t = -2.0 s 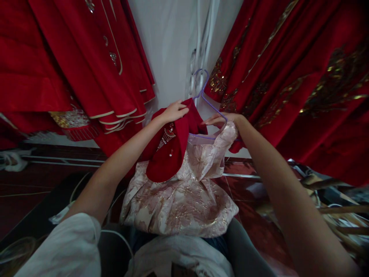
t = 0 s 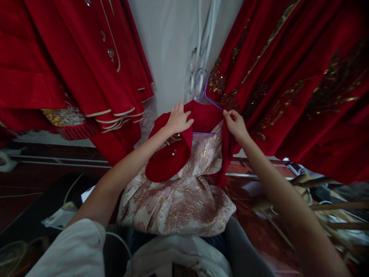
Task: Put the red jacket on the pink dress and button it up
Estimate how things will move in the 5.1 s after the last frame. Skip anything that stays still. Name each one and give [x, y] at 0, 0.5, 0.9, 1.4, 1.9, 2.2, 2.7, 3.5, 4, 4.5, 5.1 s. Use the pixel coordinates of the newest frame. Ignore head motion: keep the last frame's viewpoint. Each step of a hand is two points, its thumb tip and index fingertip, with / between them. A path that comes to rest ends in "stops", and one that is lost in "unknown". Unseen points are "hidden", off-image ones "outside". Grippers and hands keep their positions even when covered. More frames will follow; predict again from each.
red jacket with flower buttons: [188, 132] [189, 139] [191, 137] stops
left hand: [192, 120]/[191, 115] [190, 138]/[194, 131] [188, 129]/[187, 124] [190, 133]/[189, 131] [191, 135]/[192, 134] [194, 136]/[191, 136] [192, 137]/[192, 137] [191, 141]/[192, 145] [193, 152]/[195, 155] [173, 144]/[166, 139] [171, 139]/[170, 139]
right hand: [224, 109]/[227, 117] [192, 125]/[196, 121] [192, 129]/[197, 125] [196, 130]/[197, 126] [196, 130]/[195, 128] [195, 133]/[195, 129] [195, 133]/[195, 128] [197, 152]/[198, 146] [193, 159]/[197, 151] [192, 157]/[191, 151] [178, 145]/[176, 141]

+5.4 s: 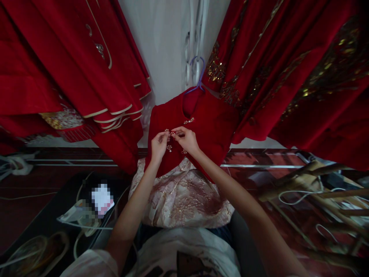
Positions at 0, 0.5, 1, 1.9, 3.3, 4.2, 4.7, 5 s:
left hand: [168, 133]/[169, 134] [171, 137]/[170, 135] [171, 138]/[168, 135] [170, 154]/[170, 153] [170, 155]/[171, 153] [173, 155]/[173, 153] [173, 154]/[172, 153] [175, 156]/[173, 155]
right hand: [174, 135]/[172, 132] [174, 134]/[173, 132] [173, 137]/[173, 134] [187, 159]/[185, 152] [175, 151]/[172, 150] [185, 152]/[183, 151] [183, 155]/[180, 153] [179, 161]/[178, 151]

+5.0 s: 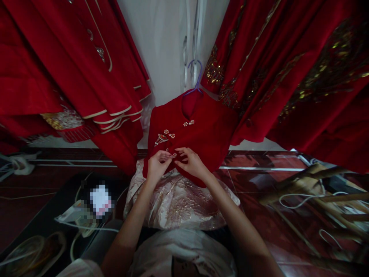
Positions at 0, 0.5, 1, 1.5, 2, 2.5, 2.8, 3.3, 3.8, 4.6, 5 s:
red jacket with flower buttons: [190, 135] [190, 135] [189, 135] [189, 137] [189, 136] [187, 137] [186, 114] [192, 114] [234, 158] stops
pink brocade dress: [180, 198] [180, 198] [180, 198] [180, 198] [180, 198] [180, 198] [180, 198] [183, 176] [183, 176] [184, 178] [183, 179]
left hand: [173, 157]/[171, 156] [170, 137]/[172, 133] [175, 136]/[176, 135] [192, 126]/[192, 125] [192, 124]/[193, 125] [186, 125]/[182, 126] [178, 111]/[174, 114] [168, 114]/[166, 114] [159, 106]/[160, 113] [156, 129]/[155, 133] [199, 130]/[196, 132]
right hand: [177, 162]/[176, 152] [185, 156]/[183, 151] [182, 157]/[182, 151] [190, 163]/[189, 157] [196, 155]/[193, 151] [183, 107]/[195, 105] [207, 108]/[217, 105] [222, 104]/[227, 111] [223, 107]/[228, 120] [233, 131]/[235, 133] [221, 117]/[221, 119]

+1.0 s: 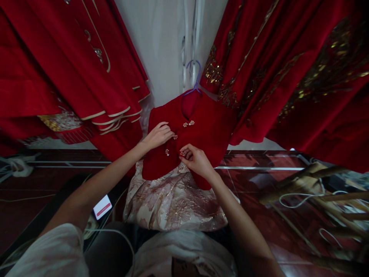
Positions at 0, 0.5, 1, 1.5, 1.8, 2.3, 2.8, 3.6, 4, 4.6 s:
red jacket with flower buttons: [189, 136] [188, 138] [188, 137] [186, 138] [185, 115] [191, 114] [234, 159] stops
pink brocade dress: [178, 198] [178, 198] [178, 198] [178, 198] [178, 198] [183, 178] stops
left hand: [174, 137]/[175, 136] [191, 127]/[191, 126] [191, 125]/[192, 125] [185, 126]/[181, 127] [177, 112]/[173, 114] [167, 115]/[164, 115] [158, 107]/[158, 114] [155, 130]/[154, 134] [198, 130]/[195, 133] [192, 142]/[191, 143]
right hand: [182, 158]/[181, 153] [189, 164]/[188, 158] [195, 156]/[192, 152] [182, 108]/[194, 105] [206, 109]/[216, 105] [221, 105]/[226, 111] [222, 108]/[227, 120] [232, 131]/[234, 133] [220, 118]/[220, 119] [245, 121]/[247, 123]

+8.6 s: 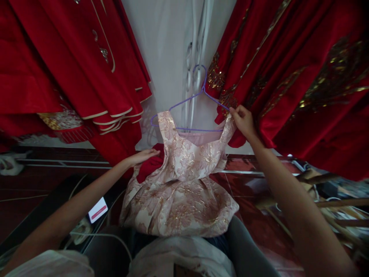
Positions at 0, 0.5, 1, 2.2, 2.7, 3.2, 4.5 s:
red jacket with flower buttons: [151, 162] [151, 164] [150, 149] [145, 137] [164, 127] [163, 130] [175, 122]
pink brocade dress: [184, 181] [184, 181] [186, 180] [186, 182] [187, 186] [183, 196] [183, 196]
left hand: [160, 152]/[160, 157] [166, 149]/[167, 147] [157, 122]/[159, 124] [159, 108]/[159, 111] [186, 92]/[183, 97] [183, 111]/[179, 112] [181, 114]/[180, 114]
right hand: [231, 108]/[237, 117] [231, 108]/[236, 117] [232, 108]/[237, 116] [234, 108]/[240, 116] [235, 107]/[239, 115] [208, 122]/[210, 124] [223, 115]/[221, 110]

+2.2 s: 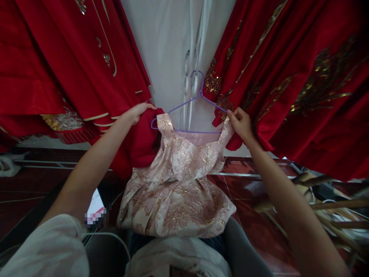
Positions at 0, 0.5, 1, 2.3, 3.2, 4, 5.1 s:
red jacket with flower buttons: [144, 138] [162, 129] [162, 132] [174, 124] [193, 123] [191, 134] [191, 135]
pink brocade dress: [182, 181] [182, 183] [179, 195] stops
purple clothes hanger: [198, 106] [199, 105] [197, 96] stops
left hand: [158, 110]/[158, 113] [183, 96]/[180, 101] [180, 114]/[177, 115] [179, 117]/[178, 117] [174, 120]/[174, 120] [186, 140]/[184, 139] [191, 139]/[190, 139]
right hand: [229, 111]/[235, 119] [230, 111]/[233, 118] [205, 125]/[207, 127] [219, 118]/[218, 113] [233, 133]/[232, 130] [195, 140]/[196, 133] [193, 137]/[193, 131]

